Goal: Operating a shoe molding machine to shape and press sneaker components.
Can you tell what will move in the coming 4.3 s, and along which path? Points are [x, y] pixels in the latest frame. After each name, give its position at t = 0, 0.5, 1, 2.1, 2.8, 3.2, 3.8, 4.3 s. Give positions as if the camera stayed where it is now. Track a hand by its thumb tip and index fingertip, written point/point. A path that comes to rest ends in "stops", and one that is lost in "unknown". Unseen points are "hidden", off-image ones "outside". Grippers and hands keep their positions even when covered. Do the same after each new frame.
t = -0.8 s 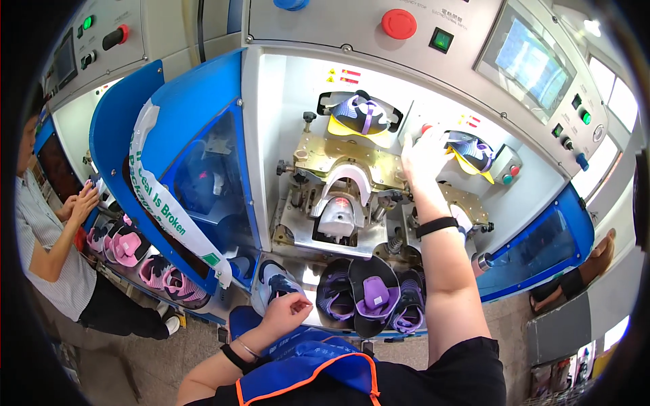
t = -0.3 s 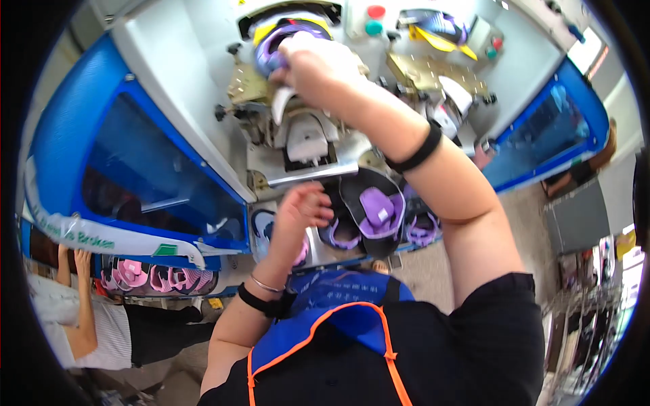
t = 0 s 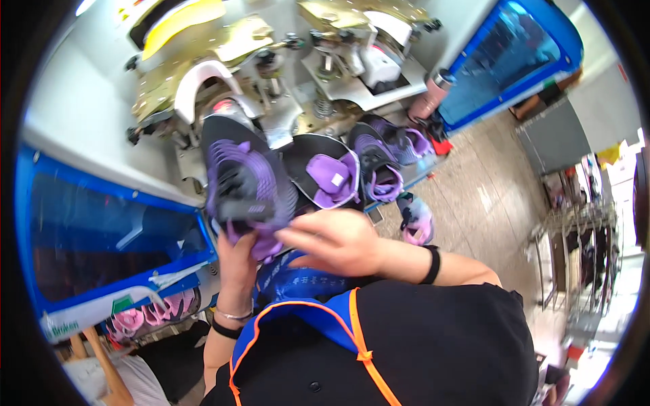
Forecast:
black and purple sneaker upper: [247, 183] [236, 156] [206, 145] [195, 149] [184, 162] [188, 172] [182, 175] [182, 175]
black sneaker upper with purple stripes and lining: [323, 173] [323, 173] [323, 173] [323, 173] [323, 173] [323, 173] [328, 176] [284, 165]
left hand: [249, 231]/[241, 209] [229, 182]/[244, 182] [204, 156]/[235, 157] [214, 156]/[247, 164] [220, 159]/[250, 169] [232, 168]/[254, 181] [281, 210]/[292, 228] [259, 184]/[277, 160]
right hand: [305, 261]/[287, 235] [306, 191]/[294, 160] [203, 162]/[198, 125] [216, 155]/[213, 126] [223, 158]/[221, 128] [233, 167]/[227, 137] [346, 207]/[344, 200] [379, 196]/[379, 159]

